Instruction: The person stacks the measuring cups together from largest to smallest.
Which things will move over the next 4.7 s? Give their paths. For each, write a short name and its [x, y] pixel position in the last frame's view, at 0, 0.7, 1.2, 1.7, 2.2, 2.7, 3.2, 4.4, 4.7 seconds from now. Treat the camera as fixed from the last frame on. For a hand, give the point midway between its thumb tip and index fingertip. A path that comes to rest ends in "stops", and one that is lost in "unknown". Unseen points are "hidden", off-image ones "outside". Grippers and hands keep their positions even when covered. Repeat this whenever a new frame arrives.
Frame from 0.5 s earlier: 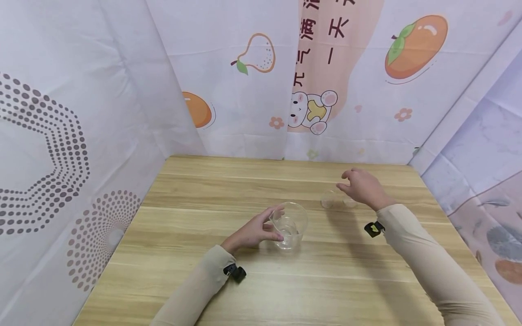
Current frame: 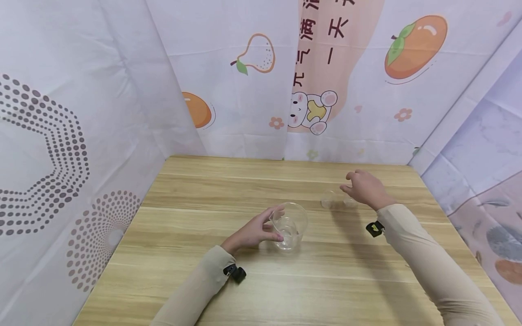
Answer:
right hand: [345, 185] [350, 187] [353, 191] [353, 193] [353, 192] [354, 192] [357, 190] stops

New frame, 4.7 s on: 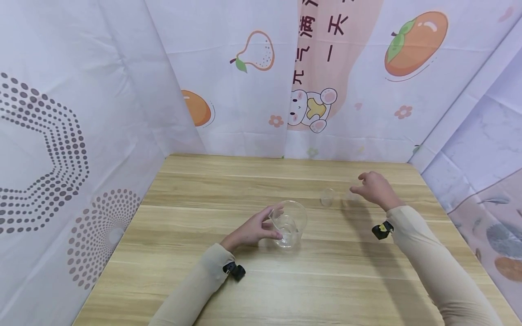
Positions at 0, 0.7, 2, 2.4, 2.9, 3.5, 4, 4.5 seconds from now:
medium clear measuring cup: [354, 190] [351, 188] [346, 186] [343, 185] [341, 183] [339, 183] stops
right hand: [356, 185] [353, 182] [347, 180] [344, 179] [342, 178] [340, 178] stops

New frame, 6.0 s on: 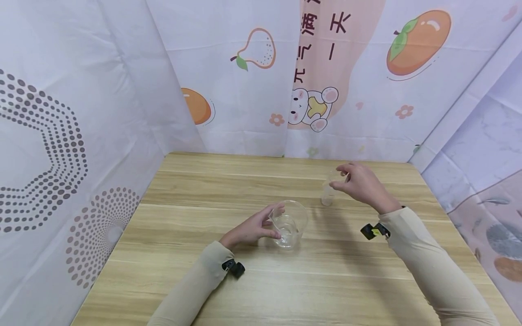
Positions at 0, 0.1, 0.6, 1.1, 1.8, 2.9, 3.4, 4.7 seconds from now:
medium clear measuring cup: [334, 183] [333, 183] [330, 183] [328, 184] [324, 185] [313, 193] [304, 197] [291, 209]
right hand: [334, 177] [334, 177] [331, 178] [328, 179] [323, 181] [313, 191] [303, 195] [289, 208]

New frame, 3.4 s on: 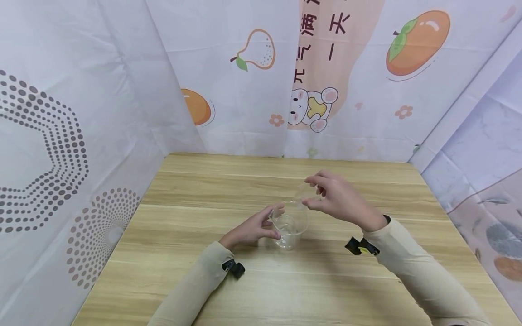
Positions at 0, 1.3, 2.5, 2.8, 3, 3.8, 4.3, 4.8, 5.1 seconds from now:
medium clear measuring cup: [304, 197] [292, 209] [287, 219] [286, 219] [287, 219] [284, 222] stops
right hand: [303, 194] [289, 208] [283, 218] [283, 217] [284, 217] [281, 222] [279, 223] [279, 225] [281, 227]

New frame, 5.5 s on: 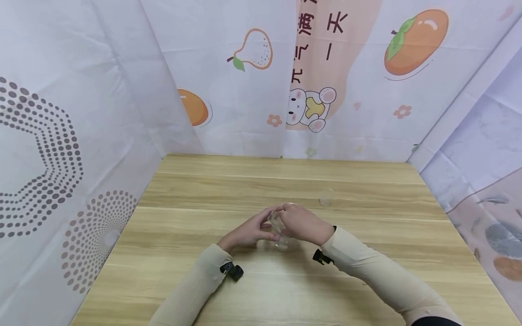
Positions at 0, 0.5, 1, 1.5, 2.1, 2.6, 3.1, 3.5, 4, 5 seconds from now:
right hand: [280, 228] [279, 228] [275, 227] [275, 222] [283, 211] [294, 203] [299, 196] [305, 192] [310, 187] [316, 176]

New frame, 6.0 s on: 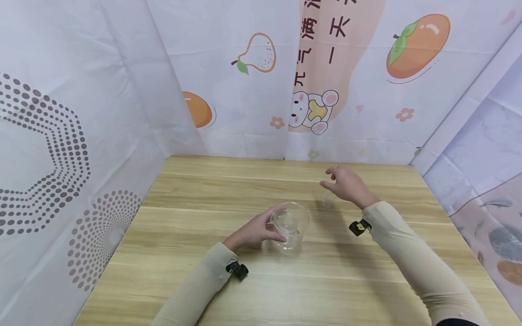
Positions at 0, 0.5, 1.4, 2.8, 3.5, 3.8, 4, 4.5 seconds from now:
right hand: [324, 178] [324, 181] [326, 188] [328, 197] stops

